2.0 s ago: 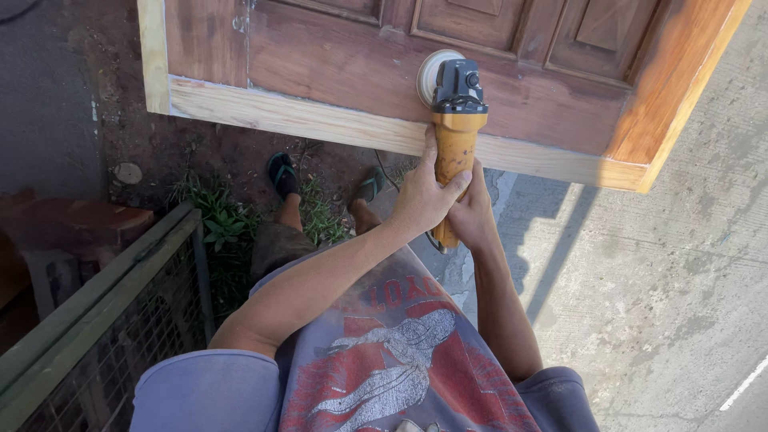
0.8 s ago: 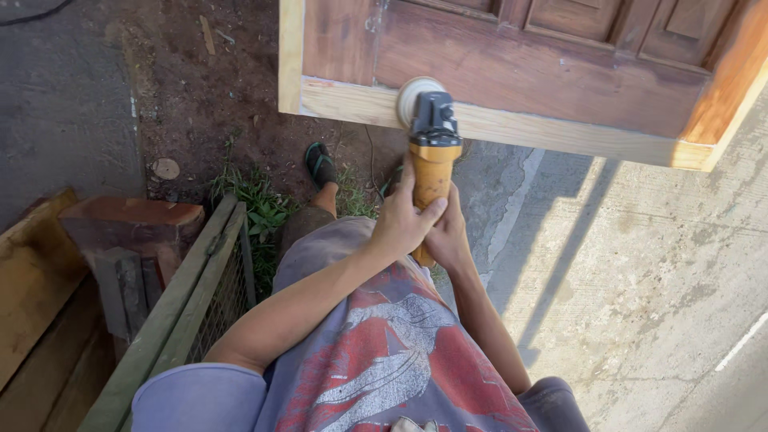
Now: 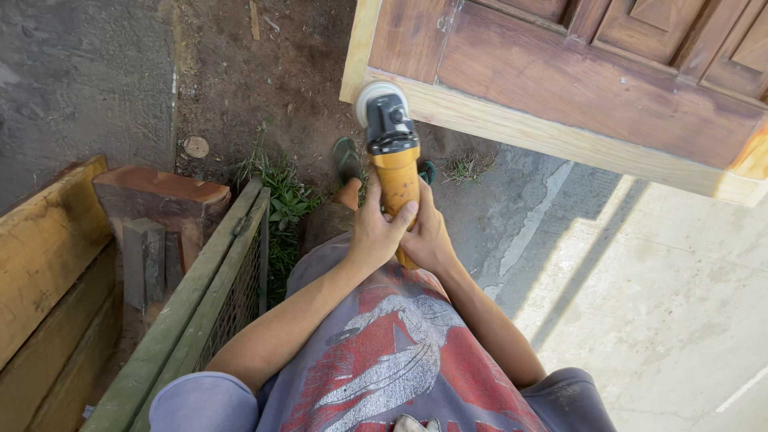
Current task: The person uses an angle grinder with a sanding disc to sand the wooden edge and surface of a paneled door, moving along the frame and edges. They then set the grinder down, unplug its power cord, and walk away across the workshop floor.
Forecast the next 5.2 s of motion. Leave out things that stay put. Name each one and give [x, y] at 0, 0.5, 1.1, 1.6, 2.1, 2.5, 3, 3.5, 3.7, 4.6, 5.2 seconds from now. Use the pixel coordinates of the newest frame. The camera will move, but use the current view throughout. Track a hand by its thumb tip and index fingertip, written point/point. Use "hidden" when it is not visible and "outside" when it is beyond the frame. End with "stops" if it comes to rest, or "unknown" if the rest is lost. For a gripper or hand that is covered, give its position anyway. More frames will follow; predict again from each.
yellow corded angle grinder with sanding disc: [396, 168] [424, 180] [473, 181] [624, 226] [606, 204] [714, 233] [630, 218] [484, 170] [431, 162] [392, 168] [522, 178]
left hand: [413, 204]/[373, 160] [438, 219]/[403, 169] [483, 219]/[457, 168] [620, 259]/[602, 203] [613, 243]/[589, 194] [712, 266]/[698, 208] [632, 255]/[605, 199] [496, 205]/[458, 154] [445, 199]/[406, 155] [412, 203]/[372, 158] [514, 224]/[501, 146]
right hand: [384, 215]/[409, 168] [409, 230]/[437, 190] [458, 226]/[493, 186] [593, 253]/[616, 230] [591, 246]/[618, 213] [685, 250]/[688, 238] [597, 250]/[616, 227] [463, 213]/[481, 177] [418, 209]/[437, 168] [385, 216]/[405, 170] [470, 209]/[504, 179]

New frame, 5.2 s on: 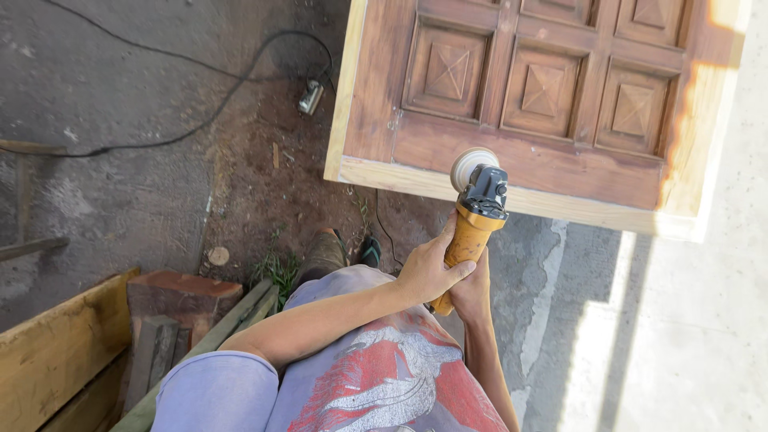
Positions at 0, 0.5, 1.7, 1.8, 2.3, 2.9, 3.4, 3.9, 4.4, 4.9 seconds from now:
yellow corded angle grinder with sanding disc: [473, 229] [441, 161] [308, 29] [319, 18] outside outside outside outside [27, 66] [31, 224]
left hand: [473, 267]/[450, 206] [406, 266]/[405, 187] [261, 164]/[266, 114] [248, 149]/[255, 137] [158, 42]/[154, 35] outside outside outside outside [73, 28]/[108, 30]
right hand: [437, 260]/[462, 235] [411, 202]/[423, 184] [266, 58]/[293, 51] [279, 43]/[306, 36] [332, 2]/[345, 4] outside outside outside outside/[53, 53] [7, 205]/[61, 213]

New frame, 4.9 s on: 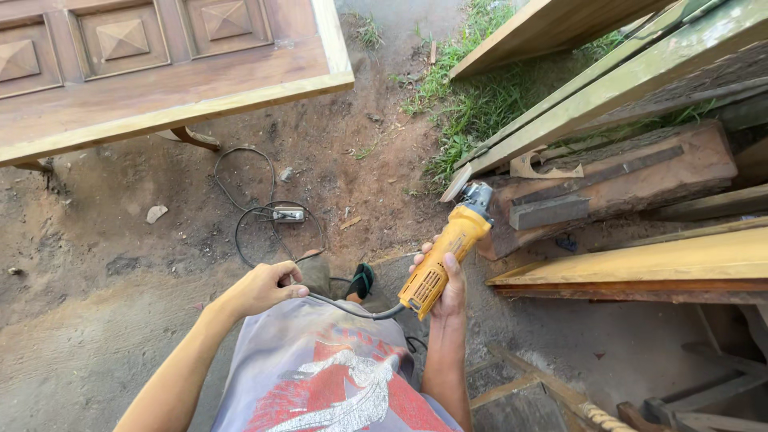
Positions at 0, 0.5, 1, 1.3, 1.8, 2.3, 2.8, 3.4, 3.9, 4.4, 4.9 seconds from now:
yellow corded angle grinder with sanding disc: [454, 242] [495, 206] [480, 167] [444, 143] [414, 127] [406, 122] [387, 128] [381, 138] stops
left hand: [304, 292]/[295, 282] [363, 244]/[357, 238] [395, 235]/[391, 227] [428, 218]/[416, 189] [424, 184]/[416, 180] [428, 170]/[415, 173] [411, 161]/[366, 150] [405, 170]/[364, 149] stops
right hand: [446, 256]/[439, 238] [485, 218]/[481, 200] [476, 175]/[466, 168] [441, 157]/[433, 153] [411, 131]/[403, 134] [404, 128]/[398, 132] [389, 138]/[379, 143] [383, 148]/[374, 147] [382, 148]/[373, 149] [383, 152]/[375, 155] [383, 145]/[373, 147]

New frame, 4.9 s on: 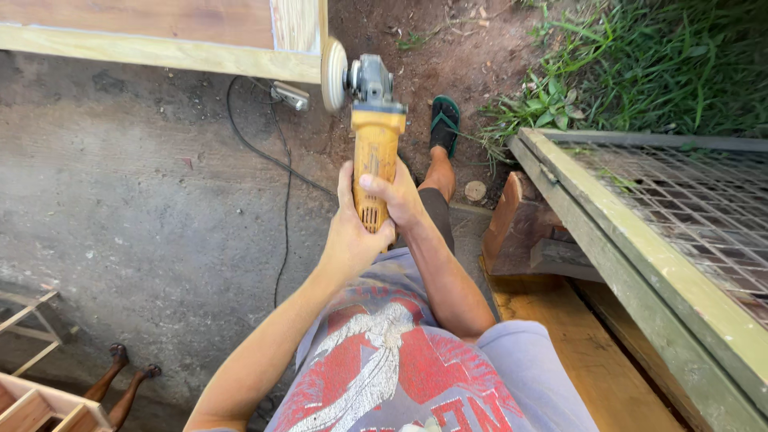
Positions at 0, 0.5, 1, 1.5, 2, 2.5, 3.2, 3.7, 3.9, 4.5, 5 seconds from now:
yellow corded angle grinder with sanding disc: [374, 142] [378, 135] [380, 131] [386, 152] [395, 129] [388, 141] [382, 132] [384, 122] [384, 124] [422, 107] outside
left hand: [385, 222]/[338, 161] [390, 220]/[344, 159] [393, 218]/[346, 157] [399, 230]/[355, 165] [408, 226]/[363, 157] [401, 226]/[361, 162] [394, 217]/[351, 151] [399, 210]/[357, 145] [395, 210]/[355, 146] [420, 206]/[378, 126] outside
right hand: [364, 173]/[360, 149] [369, 176]/[365, 158] [375, 169]/[369, 149] [386, 180]/[379, 156] [399, 165]/[388, 143] [385, 173]/[377, 151] [376, 161]/[367, 141] [377, 154]/[369, 136] [374, 155]/[367, 137] [409, 141]/[404, 117] outside

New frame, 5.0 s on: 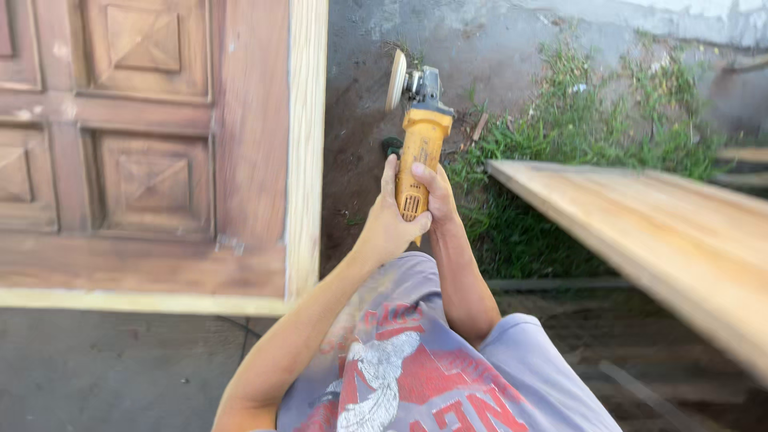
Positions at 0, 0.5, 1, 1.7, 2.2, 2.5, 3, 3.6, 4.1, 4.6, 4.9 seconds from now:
yellow corded angle grinder with sanding disc: [421, 140] outside outside outside outside outside outside outside outside outside [370, 22]
left hand: [428, 216]/[385, 154] outside outside outside outside outside outside outside outside [387, 54]/[340, 0] [384, 97]/[340, 44]
right hand: [417, 170]/[405, 155] outside outside outside outside outside outside outside outside outside/[353, 8] [365, 33]/[350, 40]

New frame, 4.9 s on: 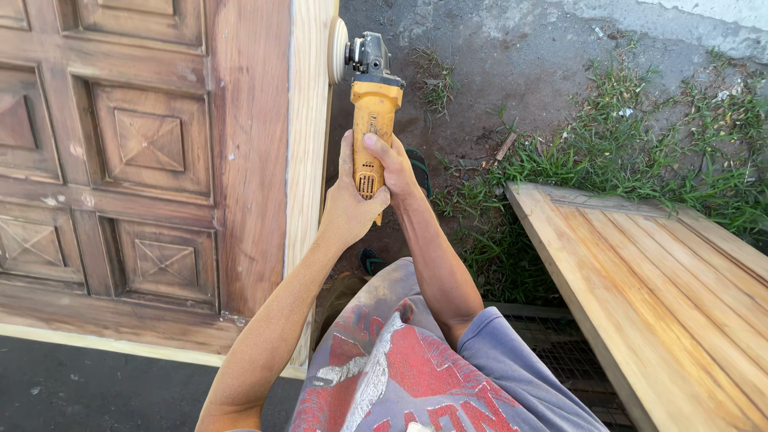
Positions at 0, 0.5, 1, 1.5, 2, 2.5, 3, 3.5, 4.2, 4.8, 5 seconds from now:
yellow corded angle grinder with sanding disc: [374, 114] [370, 218] [392, 88] [376, 114] [367, 208] [361, 267] [358, 316] [353, 344] [358, 378] [363, 374] [384, 348]
left hand: [383, 193]/[342, 132] [380, 284]/[342, 227] [400, 163]/[360, 98] [384, 187]/[345, 128] [376, 271]/[338, 219] [369, 324]/[336, 275] [365, 373]/[335, 325] [363, 397]/[331, 353] [362, 431]/[335, 384] [367, 431]/[340, 381] [379, 408]/[354, 352]
right hand: [367, 133]/[354, 126] [364, 234]/[353, 220] [387, 100]/[369, 93] [369, 133]/[356, 124] [360, 227]/[350, 211] [353, 287]/[342, 273] [352, 332]/[346, 311] [348, 363]/[340, 340] [352, 394]/[346, 373] [358, 390]/[352, 371] [378, 364]/[373, 342]

